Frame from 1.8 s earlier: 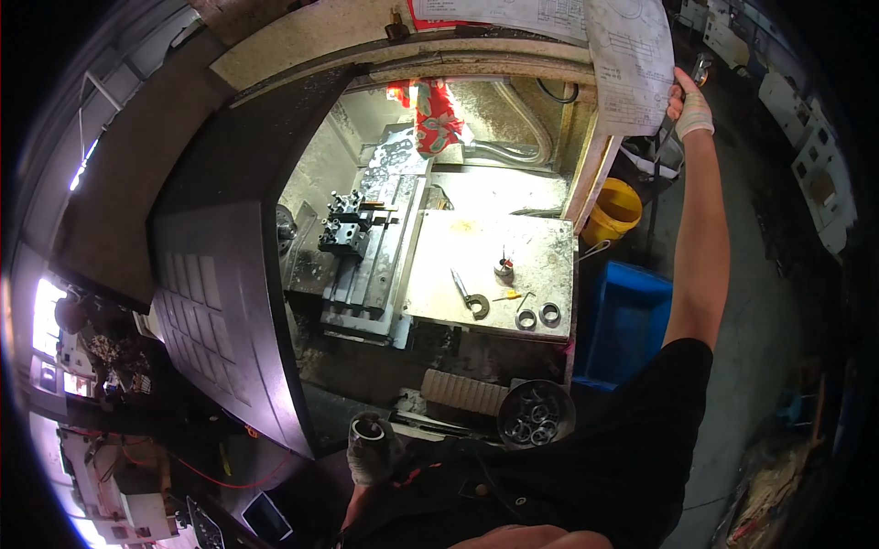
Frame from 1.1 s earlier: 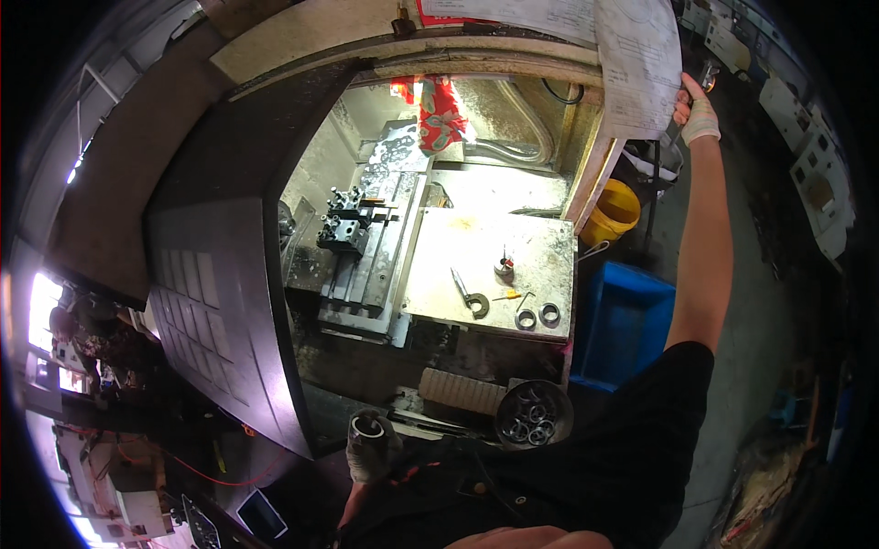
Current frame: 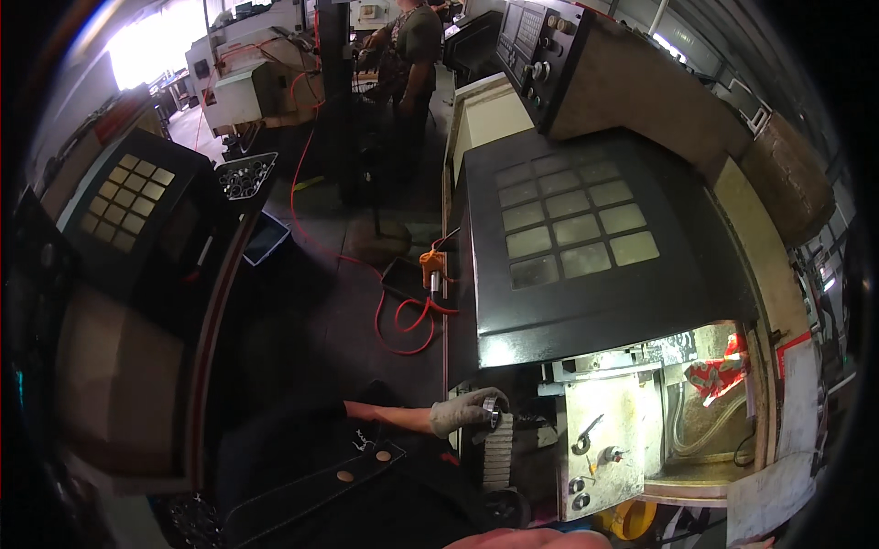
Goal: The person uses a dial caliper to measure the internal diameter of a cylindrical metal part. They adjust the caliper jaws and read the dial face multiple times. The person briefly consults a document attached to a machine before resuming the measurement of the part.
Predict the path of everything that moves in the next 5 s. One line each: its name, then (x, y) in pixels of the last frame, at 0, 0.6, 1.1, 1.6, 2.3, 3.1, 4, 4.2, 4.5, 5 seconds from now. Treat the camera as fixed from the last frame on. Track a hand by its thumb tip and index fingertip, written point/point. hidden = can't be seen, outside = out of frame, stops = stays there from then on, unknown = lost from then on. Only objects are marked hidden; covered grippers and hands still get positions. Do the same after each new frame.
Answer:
cylindrical metal ring part: (492, 412) (463, 395) (387, 331) (369, 356) (392, 393) (399, 388) (379, 369) (381, 367) stops
dial caliper: (717, 529) (595, 490) (430, 376) (418, 396) (405, 431) (416, 430) (406, 428) stops
left hand: (490, 416)/(506, 409) (454, 420)/(485, 382) (372, 341)/(408, 321) (359, 363)/(390, 350) (394, 410)/(407, 386) (403, 414)/(416, 382) (383, 395)/(392, 363) (384, 390)/(393, 359) (384, 390)/(392, 359) (385, 385)/(396, 351)
right hand: (757, 540)/(759, 539) (584, 488)/(613, 483) (417, 381)/(447, 379) (407, 407)/(430, 416) (392, 440)/(423, 443) (402, 439)/(425, 449) (390, 441)/(416, 455) (394, 445)/(413, 456) stops

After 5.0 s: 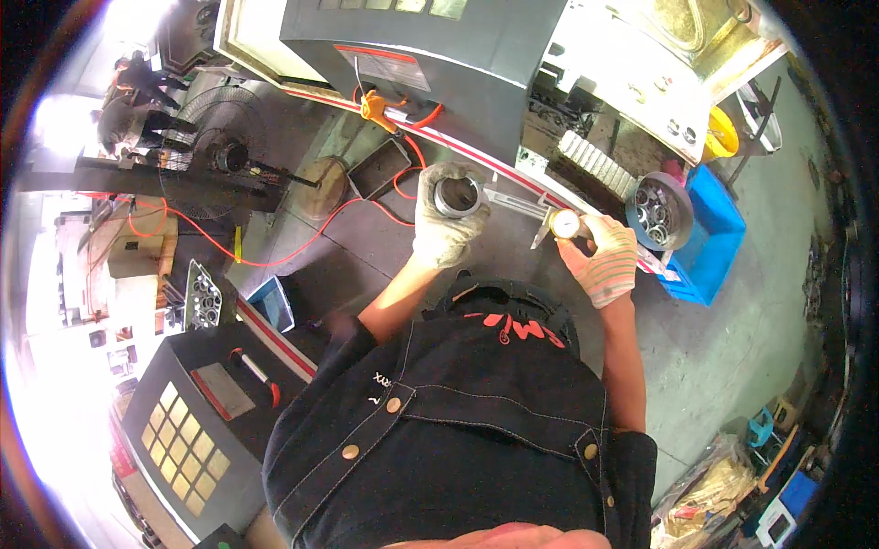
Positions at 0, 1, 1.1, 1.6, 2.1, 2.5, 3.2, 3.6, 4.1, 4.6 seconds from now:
cylindrical metal ring part: (457, 195) (526, 207) (533, 210) (543, 215) (544, 216) (547, 219) (536, 220) (558, 221) stops
dial caliper: (549, 217) (575, 205) (577, 208) (586, 212) (587, 212) (589, 212) (574, 218) (589, 220) stops
left hand: (486, 208)/(455, 171) (540, 235)/(540, 184) (545, 239)/(543, 186) (558, 246)/(560, 190) (554, 243)/(561, 193) (558, 246)/(565, 199) (552, 247)/(557, 199) (558, 248)/(569, 203) (568, 253)/(575, 204) (564, 253)/(572, 203)
right hand: (564, 242)/(584, 228) (584, 239)/(595, 230) (584, 241)/(593, 230) (589, 241)/(594, 237) (587, 243)/(599, 235) (589, 242)/(603, 237) (587, 251)/(599, 239) (592, 254)/(604, 245) (599, 251)/(613, 238) (598, 250)/(609, 238)

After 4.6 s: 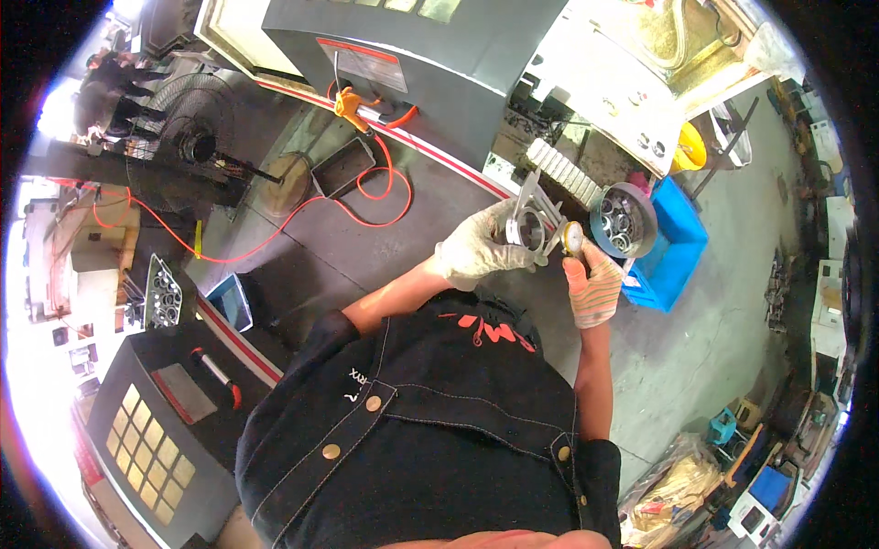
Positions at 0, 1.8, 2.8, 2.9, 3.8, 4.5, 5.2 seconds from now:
cylindrical metal ring part: (526, 231) (500, 228) (499, 242) (499, 242) (529, 231) (520, 230) (519, 232)
dial caliper: (562, 226) (540, 213) (545, 225) (544, 225) (560, 215) stops
left hand: (533, 260)/(542, 212) (497, 262)/(512, 200) (487, 280)/(505, 217) (487, 280)/(505, 219) (540, 270)/(535, 204) (537, 263)/(527, 208) (533, 269)/(525, 206)
right hand: (564, 257)/(575, 246) (558, 250)/(585, 249) (562, 258)/(593, 244) (561, 257)/(594, 249) (566, 247)/(580, 244) (564, 245)/(578, 243) (573, 248)/(591, 239)

